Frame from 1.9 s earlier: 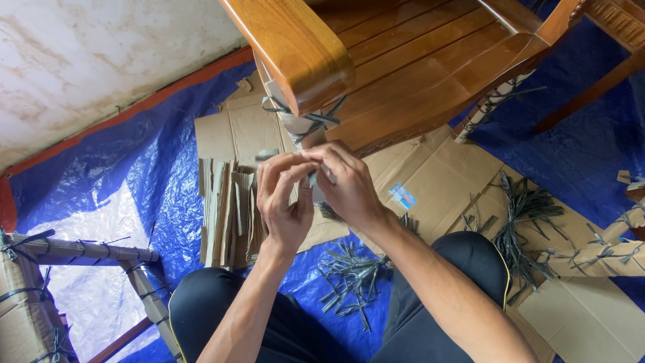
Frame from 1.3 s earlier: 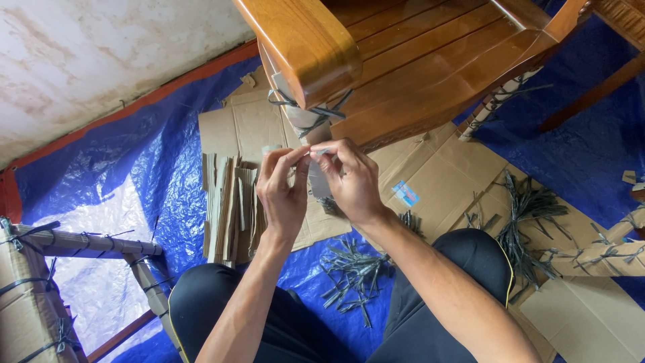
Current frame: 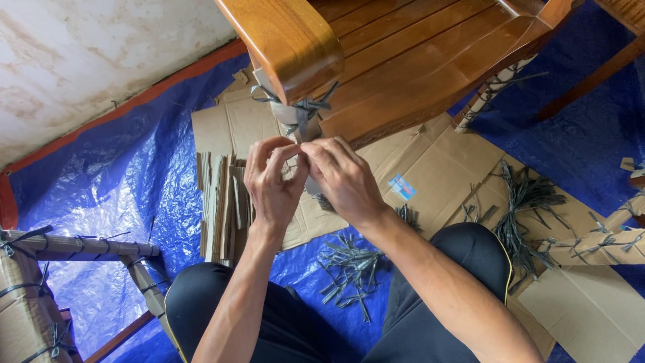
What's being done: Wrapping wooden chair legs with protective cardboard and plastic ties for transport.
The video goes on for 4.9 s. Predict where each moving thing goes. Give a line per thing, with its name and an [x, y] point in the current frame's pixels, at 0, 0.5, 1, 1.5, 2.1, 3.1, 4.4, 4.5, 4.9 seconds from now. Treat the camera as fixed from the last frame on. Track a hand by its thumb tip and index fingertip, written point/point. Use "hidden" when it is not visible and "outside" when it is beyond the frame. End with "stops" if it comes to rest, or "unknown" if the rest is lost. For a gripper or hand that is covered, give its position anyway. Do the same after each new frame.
bundle of gray plastic ties: [369, 250] [369, 250] [369, 250] [369, 250] [369, 250] [369, 250] [365, 256] [366, 252] [363, 194]
gray plastic tie: [301, 143] [305, 145] [298, 146] [301, 145] [303, 143] [320, 135] stops
left hand: [302, 155]/[297, 148] [301, 156]/[298, 149] [293, 152]/[275, 149] [311, 165]/[300, 153] [306, 162]/[300, 153] [321, 195]/[311, 199] [362, 269]/[355, 257] [361, 261]/[354, 251] [363, 209]/[354, 203]
right hand: [309, 160]/[305, 142] [311, 154]/[308, 144] [303, 153]/[312, 153] [303, 151]/[311, 153] [306, 151]/[312, 153] [343, 150]/[350, 142] [427, 146]/[429, 146] [426, 146]/[428, 146] [435, 140]/[435, 142]

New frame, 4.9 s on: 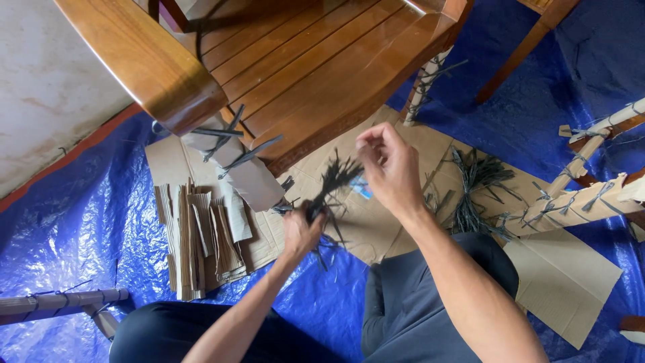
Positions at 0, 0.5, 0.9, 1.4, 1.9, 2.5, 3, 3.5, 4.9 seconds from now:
bundle of gray plastic ties: [321, 202] [315, 183] [338, 175] [336, 176] [327, 177] [338, 184] [347, 197] [339, 234] [339, 234]
gray plastic tie: hidden hidden hidden hidden hidden hidden [407, 136] [377, 136] [244, 174]
left hand: [323, 216]/[315, 211] [322, 195]/[314, 184] [336, 215]/[328, 189] [338, 198]/[329, 194] [330, 193]/[324, 197] [340, 198]/[332, 194] [345, 206]/[340, 210] [319, 224]/[320, 209] [234, 204]/[236, 199]
right hand: [358, 143]/[360, 144] [343, 180]/[346, 190] [334, 171]/[343, 173] [336, 181]/[344, 179] [375, 141]/[382, 145] [340, 179]/[341, 175] [415, 121]/[400, 132] [374, 114]/[361, 122] [284, 173]/[273, 171]

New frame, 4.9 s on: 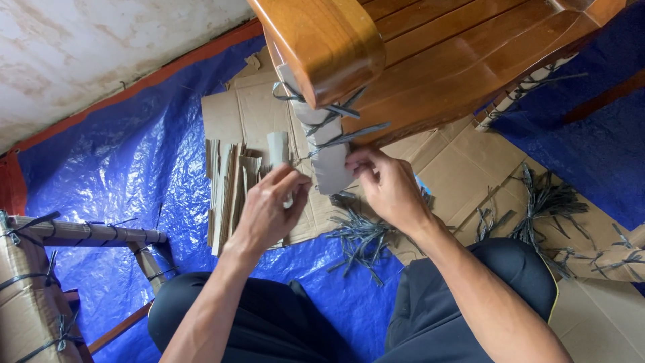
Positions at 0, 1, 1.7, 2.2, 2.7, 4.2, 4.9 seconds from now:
gray plastic tie: [321, 159] [325, 180] [322, 184] [319, 182] [320, 176] [314, 158] [323, 173]
left hand: [305, 189]/[308, 184] [324, 197]/[323, 195] [319, 188]/[318, 186] [318, 192]/[314, 185] [316, 173]/[323, 185] [275, 141]/[282, 152] [302, 182]/[314, 181]
right hand: [362, 166]/[350, 162] [337, 182]/[330, 173] [327, 191]/[323, 186] [330, 192]/[324, 184] [327, 187]/[320, 176] [343, 155]/[344, 147] [322, 166]/[322, 159]

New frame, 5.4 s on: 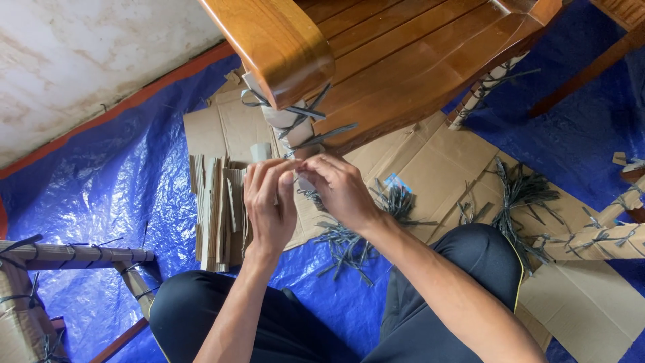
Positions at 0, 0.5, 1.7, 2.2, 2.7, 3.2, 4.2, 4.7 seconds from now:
bundle of gray plastic ties: [361, 230] [361, 230] [361, 230] [361, 230] [374, 218] [387, 198] [399, 209] [400, 208]
left hand: [293, 173]/[300, 166] [298, 174]/[295, 160] [277, 161]/[279, 161] [300, 186]/[308, 189] [378, 243]/[382, 228] [373, 220]/[383, 208] [388, 232]/[401, 215] [387, 232]/[400, 214]
right hand: [303, 172]/[298, 167] [303, 176]/[300, 167] [324, 158]/[325, 159] [372, 129]/[376, 117] [440, 116]/[443, 109] [415, 153]/[418, 159] [390, 179]/[405, 175] [399, 174]/[406, 179]

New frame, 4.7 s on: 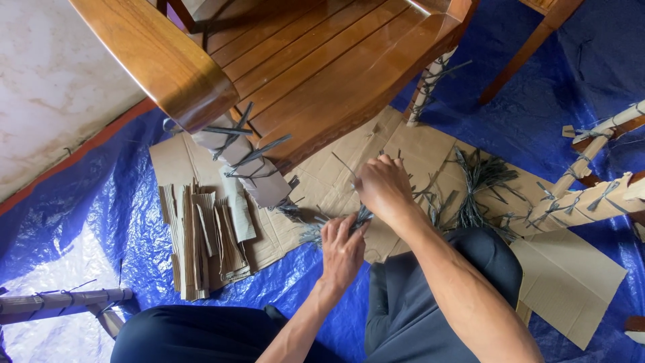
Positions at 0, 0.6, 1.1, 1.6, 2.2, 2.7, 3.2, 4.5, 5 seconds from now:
varnished wooden armchair: [314, 64] [314, 64] [314, 64] [314, 64] [314, 64] [314, 64] [308, 74] [308, 101] [308, 101]
bundle of gray plastic ties: [359, 217] [361, 209] [349, 232] stops
gray plastic tie: [353, 174] [406, 117] [332, 152] [287, 177] [284, 176] [333, 191] [329, 190] hidden hidden
corrugated cardboard strip: [207, 224] [207, 224] [207, 224] [207, 224] [207, 224] [207, 224] [207, 224] [222, 222] [225, 212]
left hand: [358, 240]/[366, 221] [353, 238]/[359, 220] [273, 215]/[275, 214] [258, 192]/[254, 188] [258, 195]/[255, 188] [222, 168]/[205, 145] [260, 169]/[252, 148] [240, 241]/[218, 240] [224, 236]/[219, 236]
right hand: [362, 182]/[369, 186] [410, 113]/[402, 115] [326, 160]/[326, 164] [287, 180]/[287, 179] [287, 179]/[285, 179] [334, 140]/[331, 150] [348, 124]/[332, 138] [389, 209]/[396, 213] [370, 214]/[407, 208]

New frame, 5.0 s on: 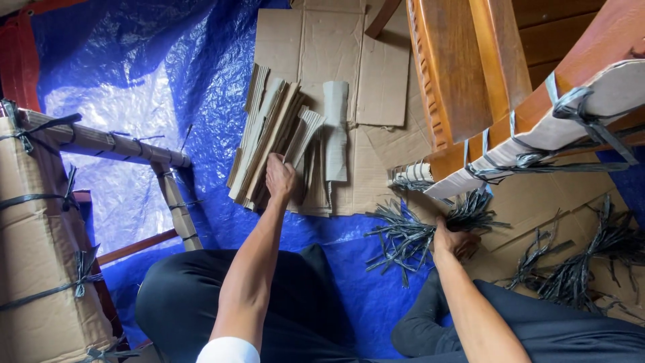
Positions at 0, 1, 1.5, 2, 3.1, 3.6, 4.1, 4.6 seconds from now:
bunch of folded cardboard strips: [316, 169] [316, 169] [330, 180] [342, 185] [332, 175] [331, 203] [312, 233] [357, 199]
corrugated cardboard strip: [301, 139] [317, 171] [313, 171] [305, 176] [312, 178] [308, 179] [310, 181] [315, 175]
left hand: [286, 162]/[281, 158] [312, 193]/[305, 195] [307, 193]/[300, 196] [300, 197]/[294, 201] [308, 199]/[307, 201] [326, 194]/[309, 190] [316, 192]/[309, 190] [323, 190]/[316, 187]
right hand: [435, 216]/[476, 232] [333, 208]/[350, 200] [335, 205]/[347, 198] [352, 214]/[358, 209] [338, 198]/[343, 198] [355, 231]/[348, 233] [345, 253]/[331, 258] [364, 231]/[376, 229]

